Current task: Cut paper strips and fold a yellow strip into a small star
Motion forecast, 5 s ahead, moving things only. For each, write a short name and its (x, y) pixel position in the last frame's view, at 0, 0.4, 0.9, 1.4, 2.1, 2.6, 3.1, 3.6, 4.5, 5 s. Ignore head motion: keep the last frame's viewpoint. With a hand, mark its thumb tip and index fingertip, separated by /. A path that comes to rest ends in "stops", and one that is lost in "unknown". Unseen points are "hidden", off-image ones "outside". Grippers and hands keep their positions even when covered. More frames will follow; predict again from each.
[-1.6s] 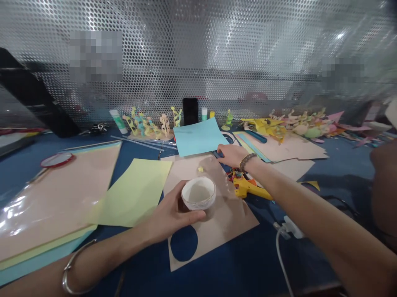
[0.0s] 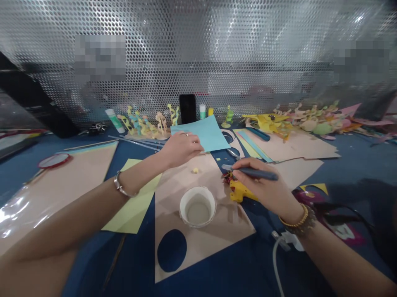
white paper cup: (198, 207) (198, 207) (198, 207) (198, 207) (198, 207) (200, 216) (200, 225) (208, 236) (202, 241) (195, 243)
gray-blue pen: (251, 172) (242, 177) hidden hidden (226, 159) stops
pink pen: hidden hidden hidden (198, 151) (256, 162) (235, 189) (223, 210) (227, 214) (226, 214) (236, 181)
left hand: (202, 151)/(203, 153) (203, 153)/(203, 151) (203, 157)/(206, 152) (208, 142)/(207, 141) (192, 245)/(201, 169) (196, 250)/(209, 192) (182, 229)/(203, 184) (185, 226)/(206, 193) (186, 253)/(206, 197) (189, 253)/(214, 223)
right hand: (236, 173)/(234, 170) (234, 178)/(228, 173) (226, 159)/(227, 157) (209, 153)/(211, 148) (246, 155)/(250, 159) (228, 190)/(221, 185) (222, 258)/(205, 203) (224, 252)/(210, 211) (227, 253)/(208, 216) (248, 183)/(230, 175)

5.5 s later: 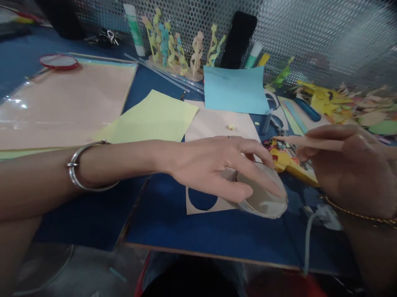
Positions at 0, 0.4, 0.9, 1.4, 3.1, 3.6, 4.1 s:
pink pen: (331, 144) (331, 149) (329, 150) (319, 153) hidden hidden (261, 133)
left hand: (255, 193)/(290, 205) (253, 194)/(290, 199) (246, 193)/(286, 200) (259, 211)/(285, 200) (259, 207)/(288, 197) (258, 209)/(287, 197) (260, 210)/(287, 197)

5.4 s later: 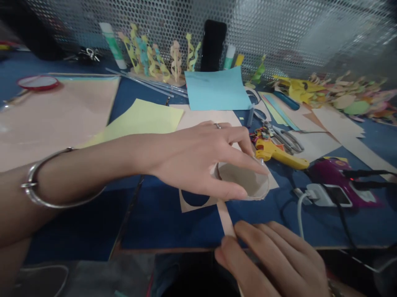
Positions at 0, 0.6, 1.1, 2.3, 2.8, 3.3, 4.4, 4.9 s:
pink pen: (228, 227) (209, 233) (233, 237) (293, 187) (284, 220) (319, 159) hidden hidden
right hand: (227, 248)/(227, 251) (204, 217)/(200, 210) (230, 234)/(228, 235) (283, 188)/(278, 183) (274, 216)/(269, 212) (305, 157)/(302, 161) unknown

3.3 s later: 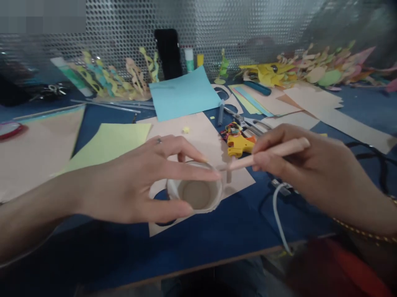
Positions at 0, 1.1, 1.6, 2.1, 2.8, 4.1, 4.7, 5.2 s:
white paper cup: (195, 189) (187, 199) (186, 199) (185, 198) (187, 194) (186, 197) (173, 174) (65, 114)
pink pen: (267, 154) hidden hidden hidden (245, 233) (203, 254) hidden hidden
left hand: (190, 199)/(220, 180) (185, 214)/(213, 187) (184, 215)/(212, 187) (182, 215)/(214, 186) (186, 213)/(216, 185) (185, 217)/(216, 188) (173, 187)/(197, 140) (76, 110)/(61, 83)

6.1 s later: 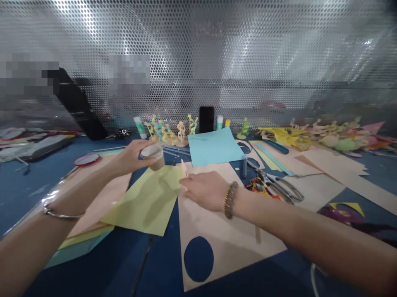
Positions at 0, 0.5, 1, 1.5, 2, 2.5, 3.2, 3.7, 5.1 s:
pink pen: (185, 171) (170, 169) stops
silver scissors: (280, 186) (280, 186) (280, 186) (280, 186) (278, 185) (293, 157) (268, 169) (261, 183) (261, 183)
left hand: (159, 156)/(157, 141) (168, 170)/(173, 161) (192, 226)/(200, 221) (191, 237)/(201, 229) (199, 224)/(205, 211) (219, 181)/(225, 180) (189, 160)/(191, 150) (186, 184)/(187, 181) (182, 183)/(183, 179)
right hand: (184, 191)/(185, 189) (186, 169)/(182, 165) (281, 212)/(269, 197) (266, 174)/(271, 171) (275, 180)/(282, 175) (295, 156)/(305, 149) (265, 185)/(267, 176) (254, 193)/(255, 193) (254, 194)/(256, 192)

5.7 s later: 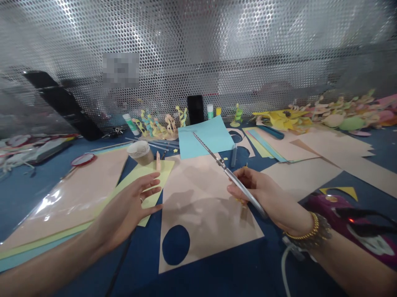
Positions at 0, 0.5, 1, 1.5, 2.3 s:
silver scissors: (231, 174) (231, 174) (232, 172) (241, 164) (254, 160)
pink paper sheet with a round hole: (206, 207) (206, 207) (206, 208) (208, 207) (171, 165)
left hand: (154, 177)/(160, 173) (186, 262)/(197, 203) (186, 225)/(195, 205) (195, 217)/(199, 214) (143, 199)/(172, 197)
right hand: (227, 186)/(233, 184) (227, 186)/(232, 183) (226, 185)/(234, 183) (234, 178)/(238, 175) (237, 168)/(241, 174)

